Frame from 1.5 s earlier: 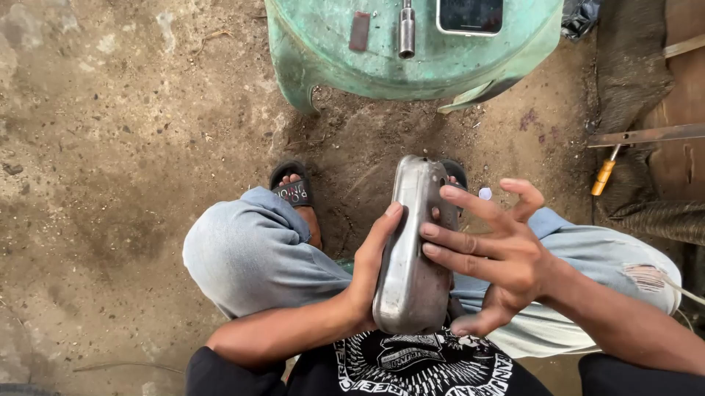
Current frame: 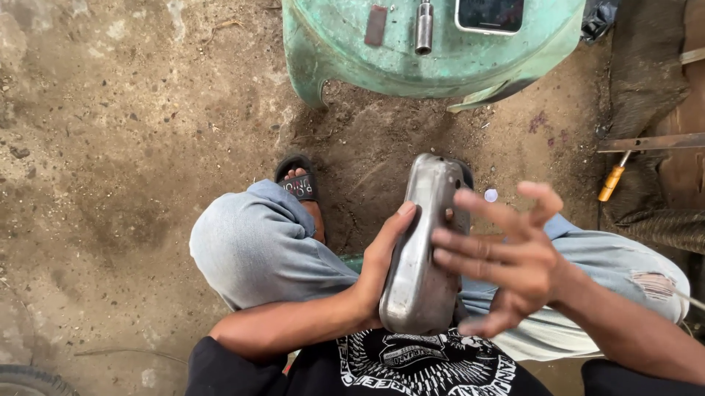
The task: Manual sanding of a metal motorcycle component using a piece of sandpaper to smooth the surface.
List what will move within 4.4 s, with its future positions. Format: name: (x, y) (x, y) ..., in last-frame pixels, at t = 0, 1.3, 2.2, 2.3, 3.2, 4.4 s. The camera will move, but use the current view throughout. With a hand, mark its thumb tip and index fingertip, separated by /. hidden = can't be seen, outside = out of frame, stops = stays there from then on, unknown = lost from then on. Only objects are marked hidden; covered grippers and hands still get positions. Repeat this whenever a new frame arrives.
right hand: (462, 327)/(432, 260) (459, 335)/(430, 267) (451, 359)/(419, 292) (455, 331)/(426, 263) (453, 364)/(423, 298) (461, 333)/(430, 264)

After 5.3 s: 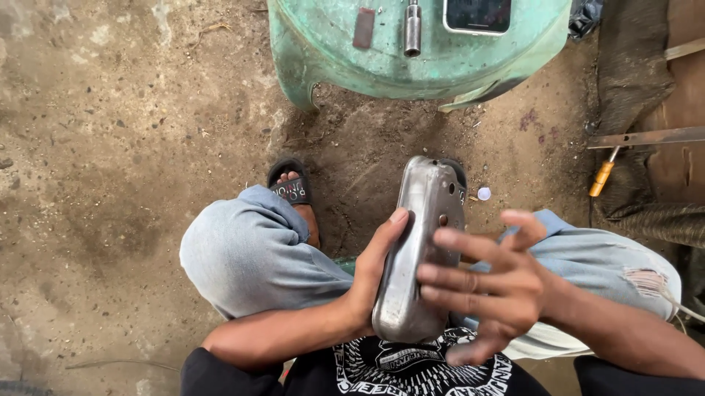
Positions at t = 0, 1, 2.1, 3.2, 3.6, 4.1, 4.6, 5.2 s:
right hand: (448, 356)/(418, 292) (451, 345)/(420, 278) (445, 349)/(420, 295) (449, 328)/(427, 270) (452, 357)/(422, 295) (454, 365)/(419, 298) (454, 374)/(418, 310) (454, 341)/(427, 279)

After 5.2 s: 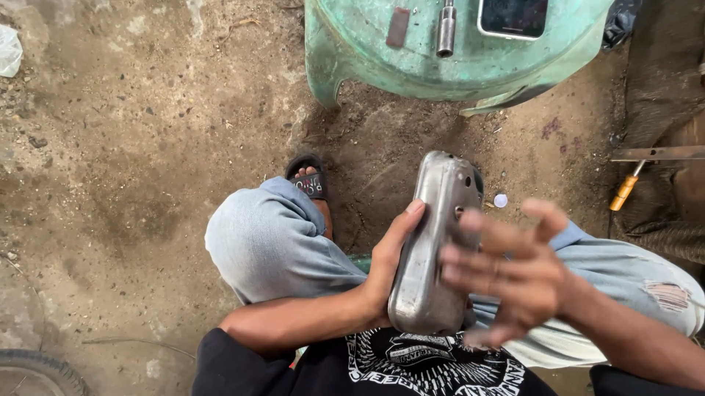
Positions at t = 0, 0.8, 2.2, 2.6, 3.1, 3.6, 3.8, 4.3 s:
silver metal motorcycle part: (436, 244) (431, 244) (426, 242) (423, 241) (422, 240) (423, 245) (423, 245) (427, 250)
small folded piece of sandpaper: hidden (445, 244) (447, 258) (432, 297) (434, 295) (435, 286) (445, 249) (450, 250)
left hand: (415, 208)/(457, 211) (406, 206)/(458, 210) (391, 205)/(458, 198) (387, 200)/(466, 220) (383, 200)/(462, 221) (385, 204)/(459, 214) (386, 209)/(439, 204) (390, 214)/(452, 212)
right hand: (464, 339)/(440, 276) (468, 325)/(442, 254) (472, 328)/(447, 267) (466, 360)/(434, 302) (468, 362)/(438, 303) (466, 354)/(438, 297) (471, 325)/(445, 258) (475, 314)/(451, 257)

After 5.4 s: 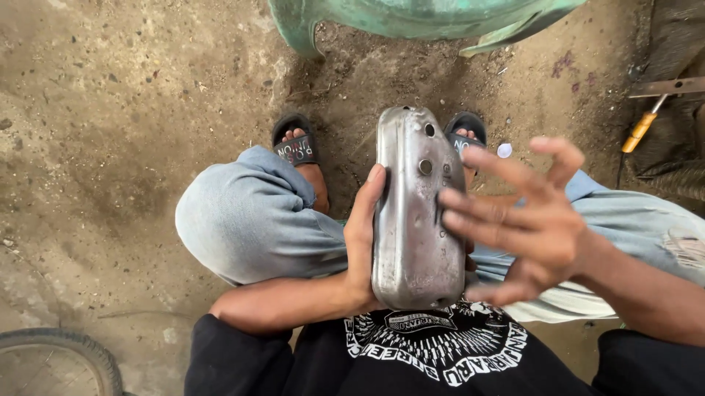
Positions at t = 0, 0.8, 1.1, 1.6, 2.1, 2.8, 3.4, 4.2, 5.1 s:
silver metal motorcycle part: (419, 210) (419, 210) (421, 213) (413, 217) (421, 215) (420, 216) (430, 222) (431, 223) (423, 220)
small folded piece of sandpaper: (441, 212) (444, 218) (427, 277) (422, 258) (432, 245) (438, 214) (435, 236) (458, 189) (442, 210)
left hand: (378, 173)/(445, 167) (380, 173)/(452, 171) (379, 176)/(454, 183) (373, 176)/(447, 195) (382, 175)/(447, 176) (383, 179)/(449, 171) (404, 192)/(440, 184) (404, 192)/(462, 184) (389, 191)/(430, 185)
right hand: (466, 293)/(441, 223) (462, 303)/(438, 242) (462, 336)/(431, 280) (461, 325)/(427, 258) (478, 325)/(433, 248) (474, 298)/(442, 224) (469, 319)/(436, 241) (485, 275)/(457, 200) (463, 291)/(445, 225)

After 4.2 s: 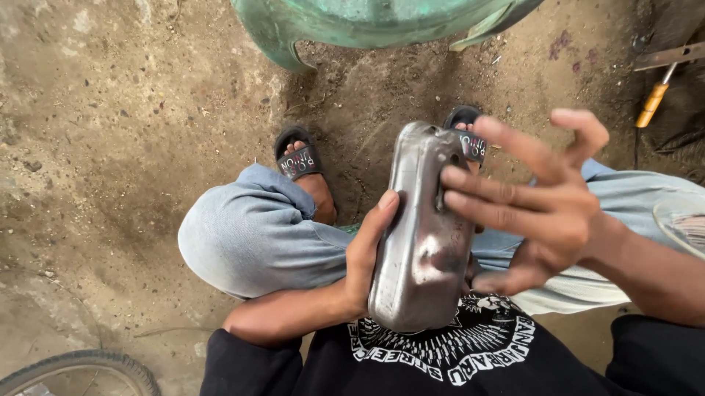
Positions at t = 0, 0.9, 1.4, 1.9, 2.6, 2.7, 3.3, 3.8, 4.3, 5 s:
silver metal motorcycle part: (423, 228) (417, 225) (415, 226) (415, 225) (413, 226) (412, 225) (409, 225) stops
small folded piece of sandpaper: (442, 194) (429, 215) (432, 211) (435, 198) (427, 217) (434, 189) (416, 249) (413, 259) (415, 257) (411, 270)
left hand: (392, 199)/(452, 186) (379, 199)/(422, 188) (379, 200)/(424, 190) (378, 197)/(427, 188) (378, 200)/(420, 185) (376, 195)/(433, 180) (370, 194)/(437, 194) (369, 193)/(427, 180) (370, 191)/(425, 182) (364, 190)/(431, 189)
right hand: (475, 278)/(442, 204) (456, 295)/(432, 230) (461, 290)/(433, 220) (459, 281)/(433, 204) (456, 293)/(431, 227) (455, 277)/(432, 199) (451, 321)/(423, 254) (452, 329)/(420, 263) (453, 323)/(423, 255) (454, 341)/(419, 272)

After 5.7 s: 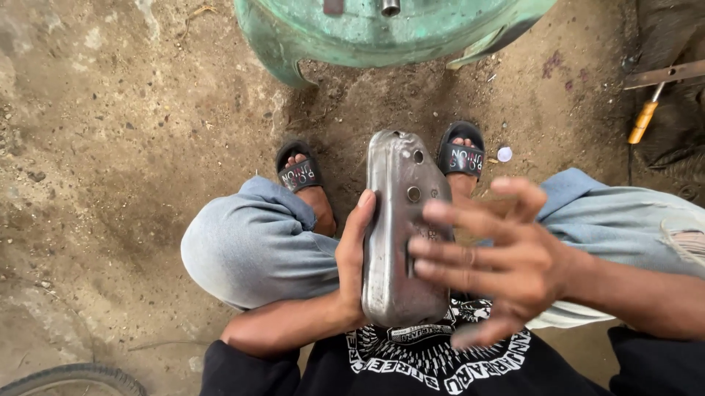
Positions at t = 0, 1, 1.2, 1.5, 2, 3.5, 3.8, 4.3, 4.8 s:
small folded piece of sandpaper: (411, 262) (408, 277) (410, 263) (408, 274) (409, 273) (409, 274) (412, 259) (412, 263) (415, 265)
left hand: (366, 199)/(418, 189) (362, 200)/(428, 201) (365, 198)/(421, 193) (362, 201)/(424, 200) (361, 202)/(422, 197) (353, 197)/(426, 205) (357, 193)/(417, 188) (356, 196)/(420, 198) (353, 195)/(423, 204)

